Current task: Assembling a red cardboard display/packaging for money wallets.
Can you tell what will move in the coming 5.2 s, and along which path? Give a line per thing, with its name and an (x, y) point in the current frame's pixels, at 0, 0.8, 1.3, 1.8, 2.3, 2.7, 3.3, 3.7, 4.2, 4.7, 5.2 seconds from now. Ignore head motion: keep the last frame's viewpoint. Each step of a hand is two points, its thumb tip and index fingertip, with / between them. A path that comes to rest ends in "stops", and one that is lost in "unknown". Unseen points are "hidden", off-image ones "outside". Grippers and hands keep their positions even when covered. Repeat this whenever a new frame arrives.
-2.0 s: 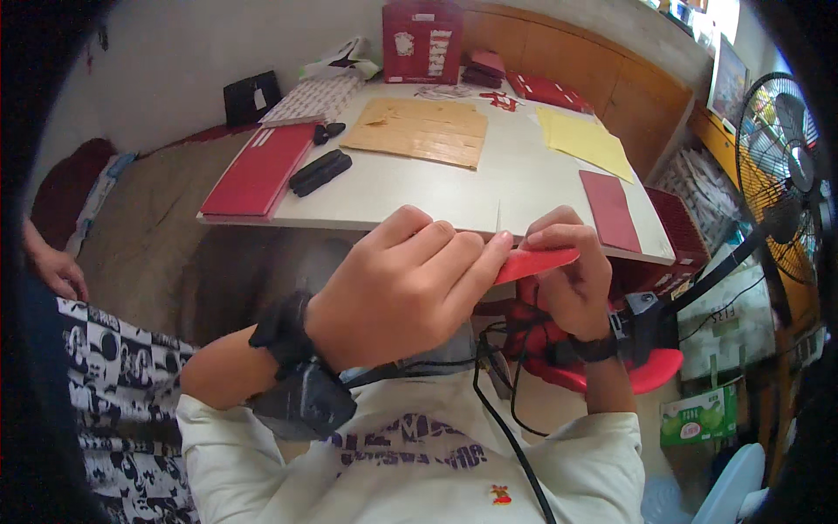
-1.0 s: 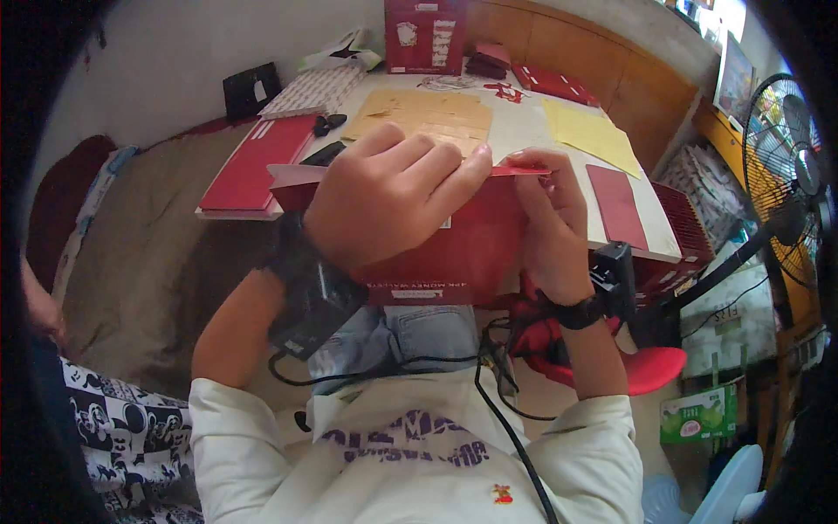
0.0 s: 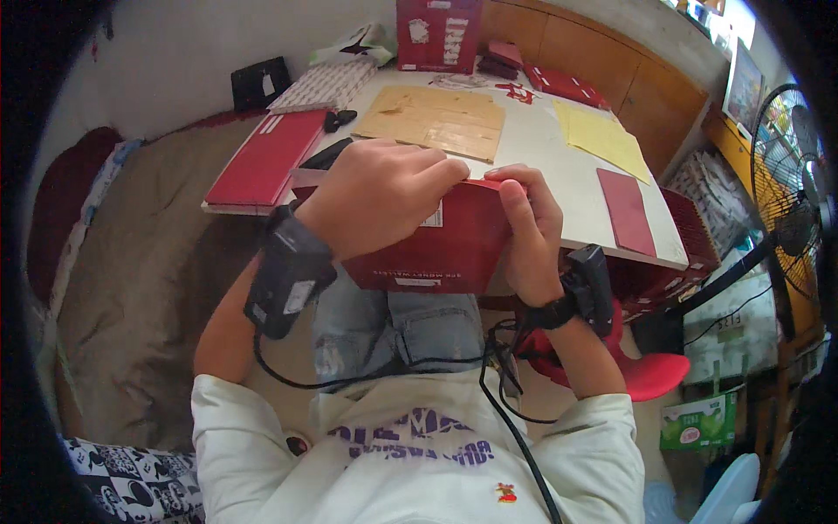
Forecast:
red cardboard display box blank: (426, 244) (444, 236) (446, 237) (448, 237) (450, 239) (451, 244) (452, 243) (451, 249) (443, 250) (439, 251) (439, 258)
left hand: (434, 188)/(458, 173) (419, 203)/(440, 165) (353, 182)/(349, 146) (364, 201)/(349, 187) (366, 196)/(363, 168) (362, 199)/(368, 181) (399, 189)/(411, 162) (429, 215)/(405, 181) (417, 200)/(397, 175) (402, 204)/(415, 181) (412, 215)/(425, 194)
right hand: (501, 182)/(491, 174) (515, 185)/(509, 166) (564, 154)/(539, 153) (550, 172)/(555, 148) (551, 172)/(550, 150) (554, 181)/(553, 155) (533, 164)/(528, 137) (460, 176)/(465, 168) (446, 197)/(441, 177) (447, 205)/(438, 180) (451, 216)/(446, 195)

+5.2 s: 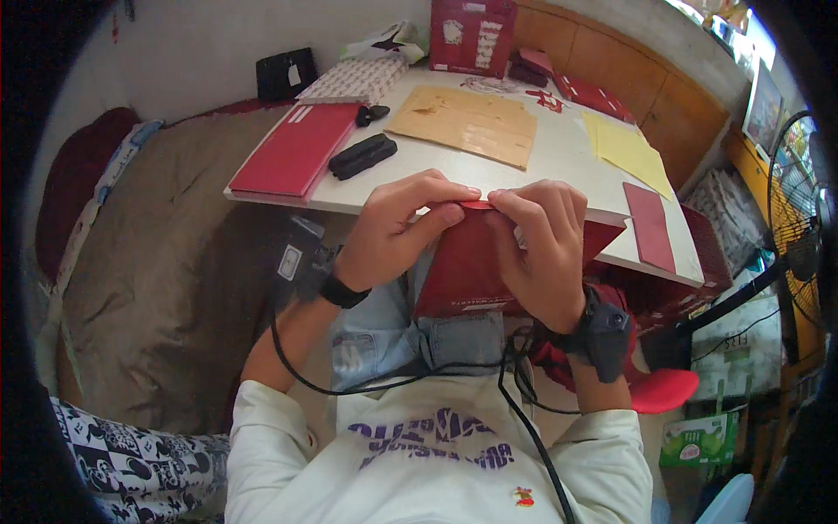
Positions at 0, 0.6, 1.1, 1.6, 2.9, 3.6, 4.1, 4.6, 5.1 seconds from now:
red cardboard display box blank: (482, 259) (483, 266) (488, 255) (551, 213) (450, 249) (435, 254) stops
left hand: (457, 215)/(472, 196) (468, 216)/(483, 200) (466, 204)/(480, 184) (534, 272)/(553, 186) (455, 188)/(496, 164) (454, 182)/(460, 170) (452, 228)/(459, 182) (442, 219)/(477, 161) (446, 217)/(481, 171)
right hand: (494, 219)/(494, 199) (505, 235)/(502, 211) (501, 222)/(514, 194) (485, 315)/(559, 197) (527, 234)/(529, 193) (504, 227)/(543, 176) (501, 218)/(511, 186) (499, 209)/(506, 183) (483, 215)/(495, 181)

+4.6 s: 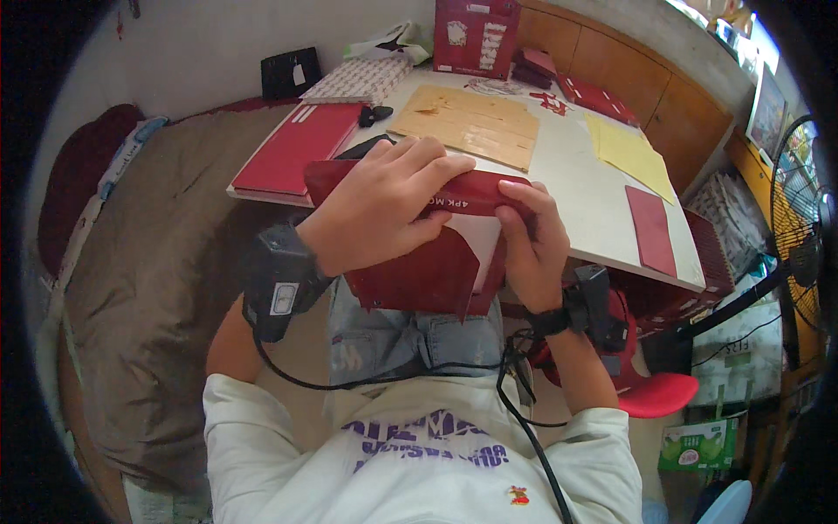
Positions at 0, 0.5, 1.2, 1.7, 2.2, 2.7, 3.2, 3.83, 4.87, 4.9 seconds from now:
red cardboard display box blank: (426, 258) (430, 259) (426, 252) (426, 250) (424, 253) (424, 255) (429, 255) (456, 261) (497, 267) (500, 268)
left hand: (438, 219)/(471, 163) (442, 218)/(476, 173) (424, 220)/(434, 166) (434, 216)/(449, 162) (431, 216)/(445, 167) (419, 214)/(424, 192) (397, 212)/(403, 181) (399, 211)/(409, 190) (439, 219)/(429, 183) (440, 220)/(432, 183)
right hand: (494, 210)/(501, 184) (478, 216)/(489, 182) (473, 206)/(481, 190) (458, 203)/(460, 175) (451, 208)/(464, 190) (450, 217)/(464, 208) (466, 205)/(470, 193) (466, 208)/(473, 202) (488, 211)/(479, 176) (482, 212)/(473, 178)

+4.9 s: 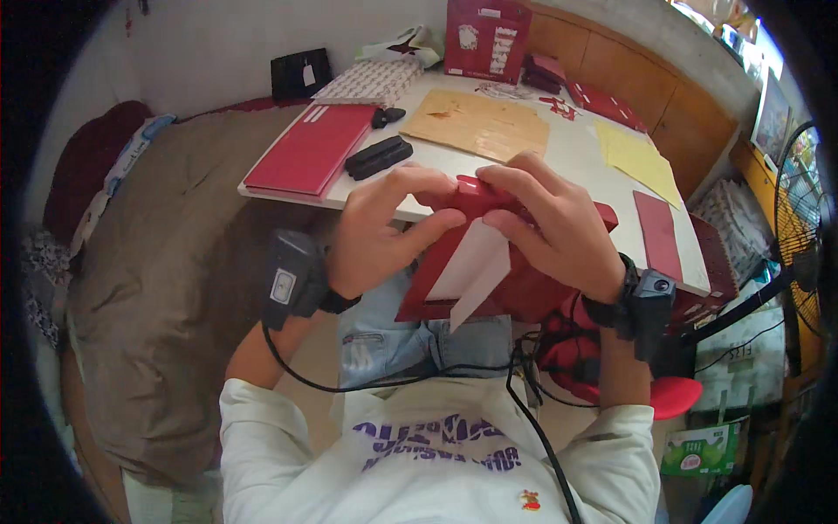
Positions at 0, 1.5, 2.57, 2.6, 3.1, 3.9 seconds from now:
red cardboard display box blank: (513, 266) (469, 251) (457, 263) (458, 265) (461, 274) (464, 268)
left hand: (457, 218)/(450, 182) (372, 195)/(376, 181) (507, 208)/(524, 175) (506, 209)/(524, 177) (529, 210)/(552, 181) (520, 205)/(532, 190)
right hand: (497, 212)/(489, 178) (553, 219)/(556, 192) (514, 201)/(555, 158) (515, 203)/(553, 161) (527, 211)/(541, 171) (528, 203)/(547, 181)

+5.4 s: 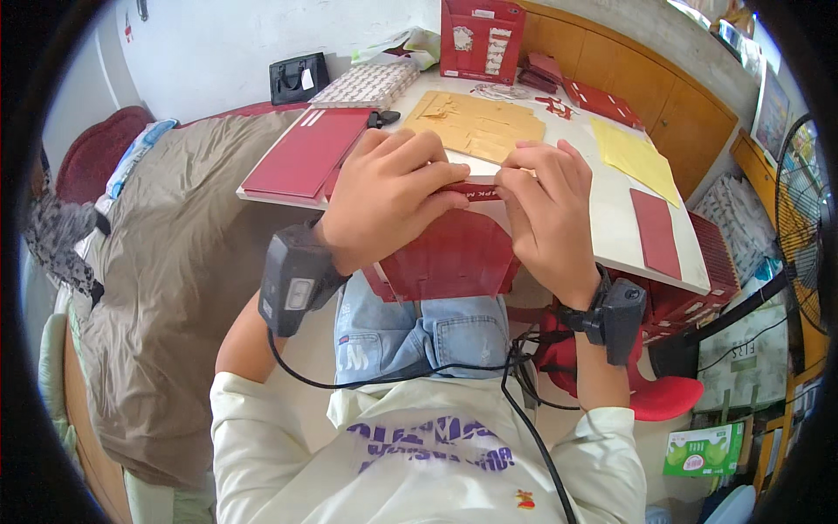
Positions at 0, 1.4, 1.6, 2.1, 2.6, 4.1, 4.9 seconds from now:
red cardboard display box blank: (448, 245) (493, 241) (487, 247) (484, 236) (487, 232) (487, 218) (487, 203)
left hand: (457, 201)/(462, 180) (489, 198)/(481, 182) (489, 203)/(487, 182) (472, 195)/(477, 174) (449, 196)/(464, 179) (470, 173)/(472, 158) (422, 157)/(427, 127)
right hand: (492, 201)/(501, 187) (534, 197)/(529, 187) (517, 199)/(512, 187) (499, 206)/(501, 186) (506, 206)/(504, 194) (499, 190)/(512, 155) (567, 187)/(608, 174)

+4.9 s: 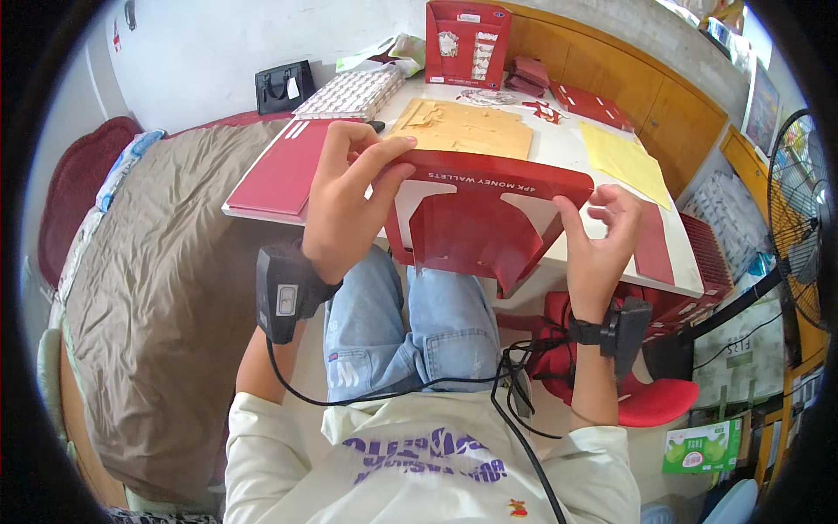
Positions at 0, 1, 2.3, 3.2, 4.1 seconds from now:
red cardboard display box blank: (474, 220) (472, 224) (481, 231) (463, 260) (450, 261)
left hand: (406, 174)/(411, 144) (398, 183)/(401, 166) (472, 173)/(469, 167) (493, 184)/(511, 169) (494, 200)/(519, 168)
right hand: (556, 200)/(599, 185) (554, 202)/(562, 170) (570, 188)/(581, 171) (529, 193)/(529, 171) (528, 184)/(539, 165)

